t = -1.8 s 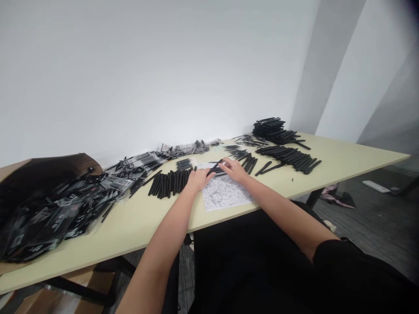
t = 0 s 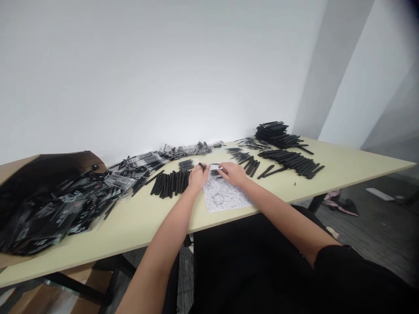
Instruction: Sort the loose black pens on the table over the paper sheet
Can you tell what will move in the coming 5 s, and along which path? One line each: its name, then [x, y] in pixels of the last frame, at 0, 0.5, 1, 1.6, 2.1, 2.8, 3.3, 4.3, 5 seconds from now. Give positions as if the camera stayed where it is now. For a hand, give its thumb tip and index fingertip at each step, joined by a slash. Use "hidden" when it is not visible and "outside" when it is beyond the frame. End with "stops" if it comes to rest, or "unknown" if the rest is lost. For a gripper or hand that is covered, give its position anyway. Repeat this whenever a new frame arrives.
black pen: [202, 167] [180, 166] [178, 165] [177, 164] [175, 166] hidden hidden hidden hidden
left hand: [209, 165]/[208, 169] [175, 160]/[185, 159] [169, 166]/[184, 161] [170, 165]/[181, 164] [170, 168]/[180, 165] [169, 168]/[182, 163] [200, 162]/[201, 164] [212, 175]/[212, 174] [212, 176]/[212, 176]
right hand: [219, 170]/[219, 169] [221, 172]/[224, 170] [233, 164]/[237, 163] [244, 167]/[249, 166] [245, 167]/[249, 166] stops

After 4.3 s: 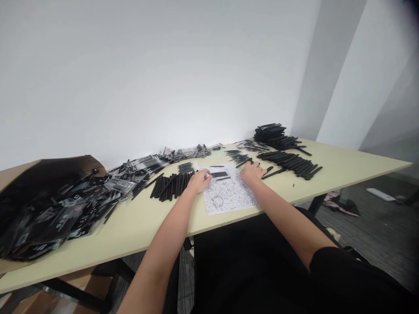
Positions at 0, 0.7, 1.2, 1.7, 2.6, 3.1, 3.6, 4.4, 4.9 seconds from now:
small bunch of black pens: [253, 165] [252, 164] [252, 163] [249, 162] [237, 165] stops
right hand: [247, 169]/[248, 167] [247, 169]/[248, 166] [246, 170]/[248, 166] [245, 170]/[244, 166] [239, 171]/[236, 169] stops

